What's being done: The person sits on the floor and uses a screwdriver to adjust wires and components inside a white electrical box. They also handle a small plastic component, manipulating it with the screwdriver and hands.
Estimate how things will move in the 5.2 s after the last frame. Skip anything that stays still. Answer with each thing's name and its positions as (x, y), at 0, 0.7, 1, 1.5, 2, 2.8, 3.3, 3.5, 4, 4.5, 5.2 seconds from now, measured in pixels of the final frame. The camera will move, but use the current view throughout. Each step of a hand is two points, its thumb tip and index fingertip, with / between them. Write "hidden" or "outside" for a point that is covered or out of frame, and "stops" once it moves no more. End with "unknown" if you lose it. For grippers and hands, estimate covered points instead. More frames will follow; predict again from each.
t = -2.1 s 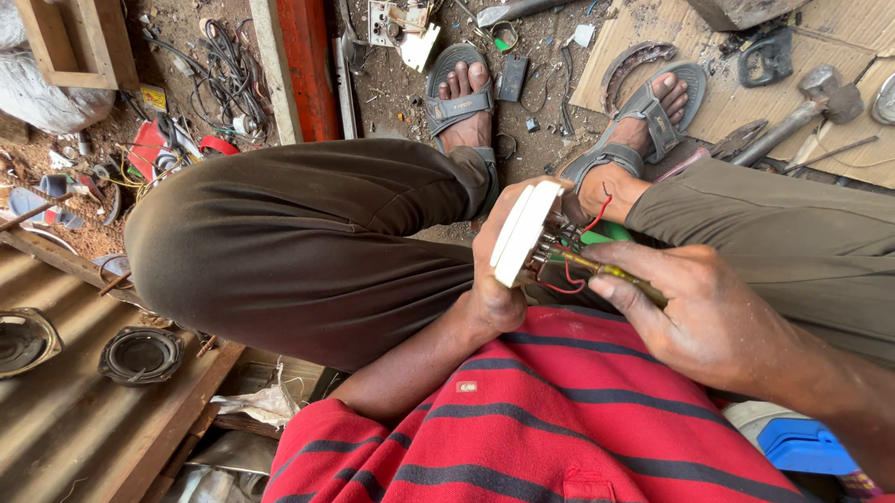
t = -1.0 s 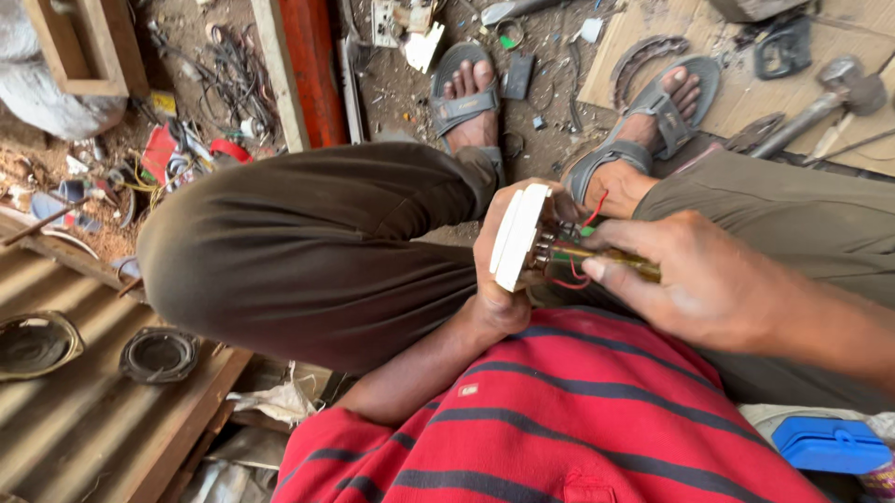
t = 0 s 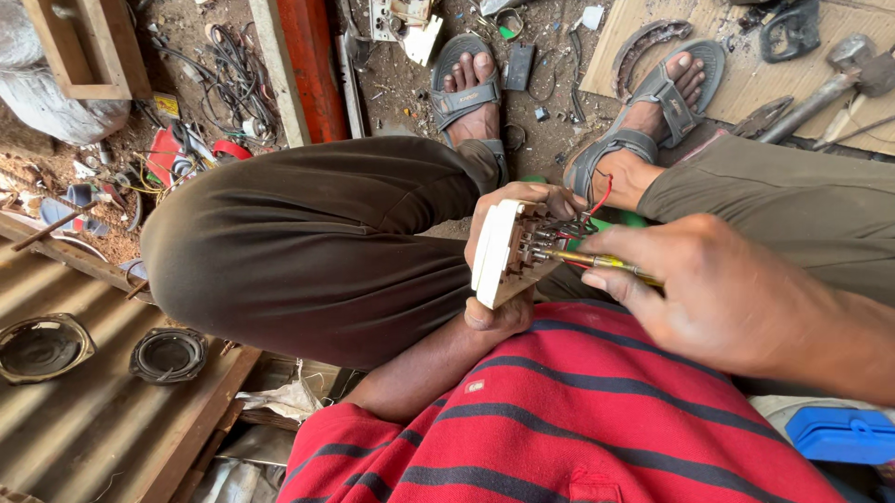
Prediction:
white electrical switch box with wires: (513, 251) (520, 233) (522, 228) (523, 229) (523, 240) (529, 228) (524, 229) (529, 225) (533, 223) (537, 221) (550, 217)
yellow-handled screwdriver: (598, 261) (581, 248) (567, 245) (562, 252) (564, 256) (576, 251) (573, 246) (578, 252) (604, 257) (573, 248) (580, 274)
left hand: (464, 323)/(534, 188) (468, 279)/(516, 200) (463, 264)/(510, 197) (451, 269)/(508, 200) (456, 301)/(543, 187) (450, 267)/(496, 195) (449, 265)/(535, 169) (444, 250)/(539, 163) (443, 233)/(538, 162) (442, 218)/(528, 159) (456, 202)/(541, 153)
right hand: (599, 284)/(591, 261) (598, 281)/(593, 230) (624, 278)/(581, 225) (611, 287)/(583, 243) (610, 292)/(588, 248) (592, 284)/(596, 229) (616, 278)/(600, 236) (604, 299)/(590, 266) (627, 290)/(595, 240) (603, 302)/(587, 235) (600, 309)/(583, 282)

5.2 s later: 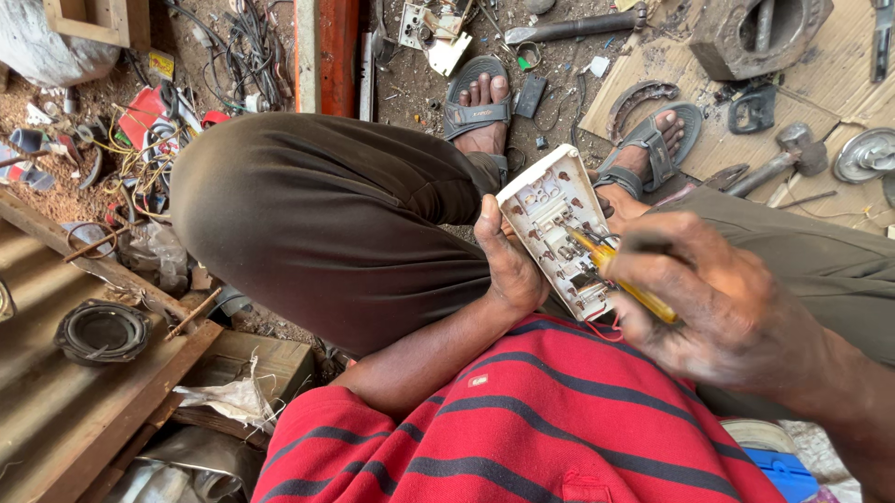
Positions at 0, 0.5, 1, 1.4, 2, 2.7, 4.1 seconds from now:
white electrical switch box with wires: (562, 232) (565, 235) (574, 241) (560, 237) (556, 232) (562, 219) (530, 150)
yellow-handled screwdriver: (615, 270) (690, 264) (602, 266) (690, 211) hidden hidden hidden
left hand: (479, 203)/(561, 174) (484, 198)/(569, 174) (504, 201)/(583, 192) (490, 184)/(596, 189) (454, 202)/(525, 168) (471, 176)/(540, 154) (464, 156)/(535, 130)
right hand: (625, 306)/(621, 275) (671, 274)/(678, 248) (595, 265)/(586, 232) (640, 230)/(661, 213) outside (837, 74)/(841, 93) unknown

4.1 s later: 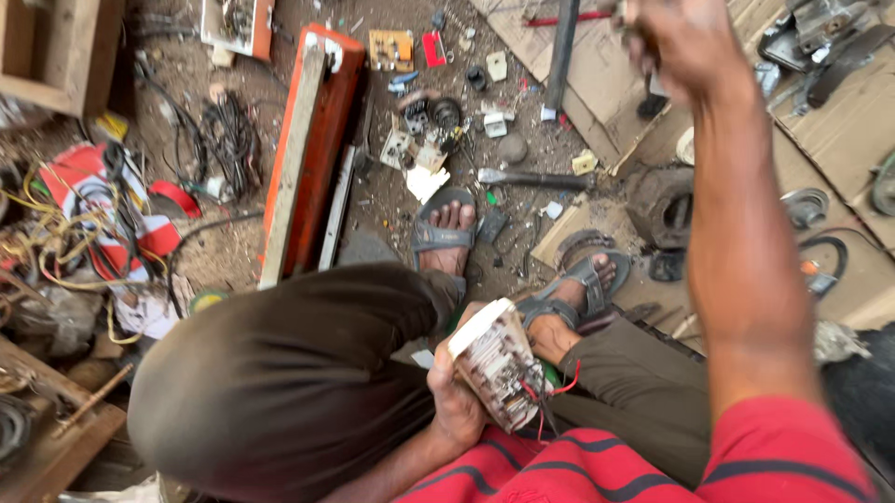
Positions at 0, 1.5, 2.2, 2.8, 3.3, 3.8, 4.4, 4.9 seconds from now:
white electrical switch box with wires: (499, 366) (522, 424) (529, 495) (606, 435) (527, 243) (501, 273) stops
yellow-handled screwdriver: hidden (626, 366) (573, 496) (658, 467) (559, 231) (563, 244) (254, 60) (385, 137)
left hand: (436, 350)/(500, 318) (442, 368)/(533, 370) (506, 371)/(555, 379) (519, 404)/(555, 350) (488, 369)/(492, 315) (496, 409)/(529, 381) (87, 348)/(92, 321) (25, 359)/(19, 328)

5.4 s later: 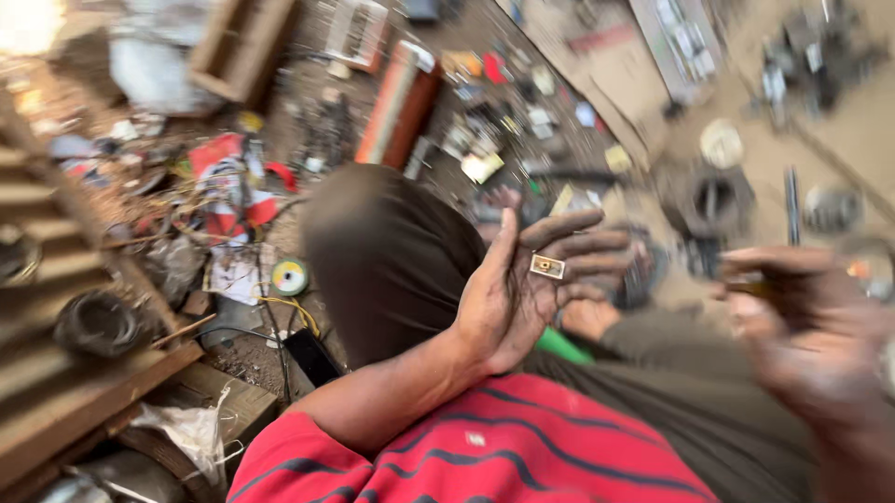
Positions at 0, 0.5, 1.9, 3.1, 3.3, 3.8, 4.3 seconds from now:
yellow-handled screwdriver: (748, 284) (667, 345) (665, 350) (624, 333) (625, 329) (625, 338) (617, 326)
small rectangular plastic switch component: (547, 265) (642, 322) (603, 299) (590, 311) (590, 311) (593, 316) (593, 307)
left hand: (505, 201)/(601, 212) (629, 305)/(664, 281) (595, 293)/(617, 291) (588, 290)/(607, 304) (585, 290)/(605, 304) (593, 299)/(608, 308) (590, 289)/(609, 301)
right hand: (732, 293)/(742, 258) (634, 354)/(656, 318) (664, 367)/(667, 338) (644, 357)/(629, 323) (650, 343)/(639, 318) (632, 357)/(620, 331) (646, 349)/(630, 314)

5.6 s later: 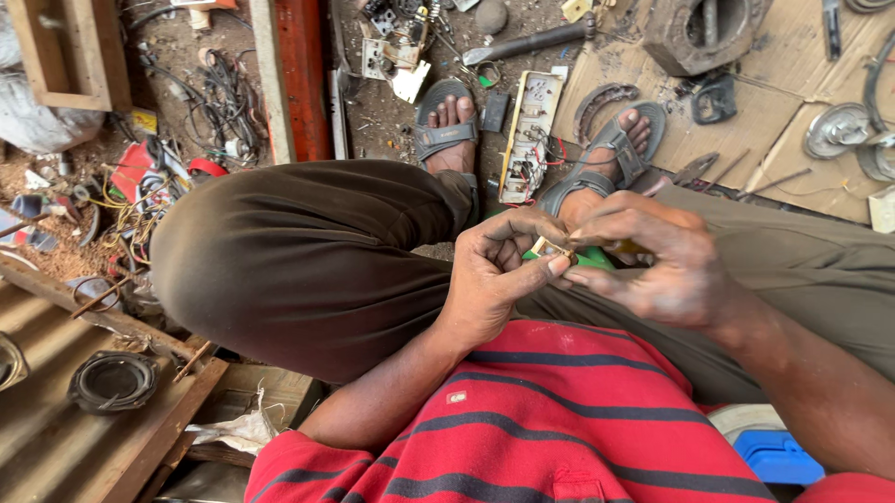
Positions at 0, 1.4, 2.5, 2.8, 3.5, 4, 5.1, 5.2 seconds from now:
yellow-handled screwdriver: (626, 247) (577, 155) (569, 174) (563, 178) (558, 189) hidden (566, 12) (612, 90)
small rectangular plastic switch component: (551, 251) (504, 213) (506, 184) (496, 182) (490, 186) (483, 178) (477, 151) (488, 169)
left hand: (557, 261)/(560, 237) (507, 212)/(506, 177) (508, 200)/(497, 161) (501, 199)/(493, 163) (495, 195)/(483, 166) (488, 190)/(488, 157) (470, 173)/(476, 139) (482, 180)/(488, 144)
right hand: (582, 277)/(592, 239) (547, 153)/(559, 145) (536, 197)/(534, 180) (527, 195)/(530, 178) (520, 205)/(530, 196) (473, 48)/(488, 70) (546, 37)/(538, 16) (605, 115)/(580, 71)

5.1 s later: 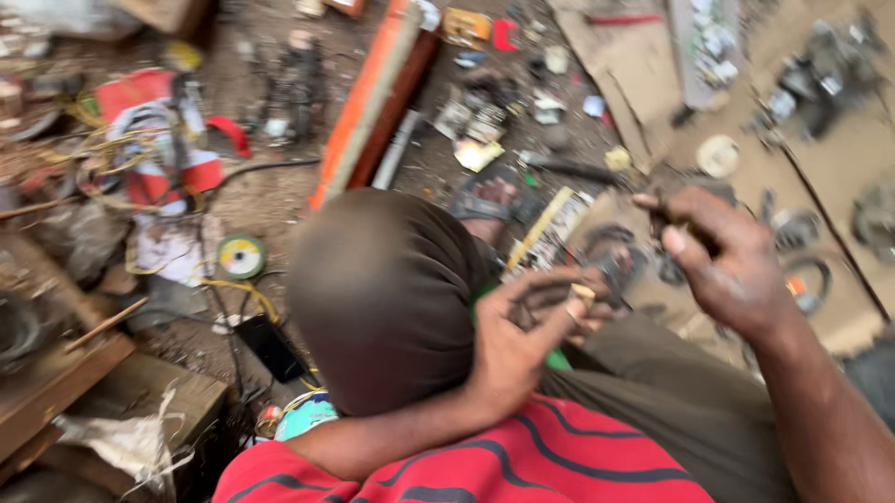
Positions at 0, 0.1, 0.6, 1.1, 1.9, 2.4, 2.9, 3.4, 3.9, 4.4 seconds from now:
yellow-handled screwdriver: (678, 226) (695, 296) (666, 410) (661, 403) (632, 390) (657, 409) (657, 413) (646, 403) (656, 408) (656, 400)
small rectangular plastic switch component: (582, 292) (583, 308) (591, 347) (599, 359) (581, 356) (581, 359) (584, 363) (584, 364) (587, 365) (589, 369)
left hand: (573, 307)/(581, 281) (578, 317)/(587, 288) (587, 356)/(597, 324) (594, 365)/(607, 342) (578, 361)/(591, 342) (579, 361)/(589, 342) (581, 364)/(591, 344) (582, 364)/(592, 345) (586, 369)/(595, 348) (591, 371)/(599, 351)
right hand: (658, 234)/(652, 214) (683, 310)/(675, 271) (660, 421)/(670, 397) (658, 425)/(668, 396) (656, 432)/(646, 385) (658, 433)/(663, 403) (656, 444)/(673, 403) (662, 445)/(668, 406) (666, 439)/(675, 394) (668, 427)/(676, 388)

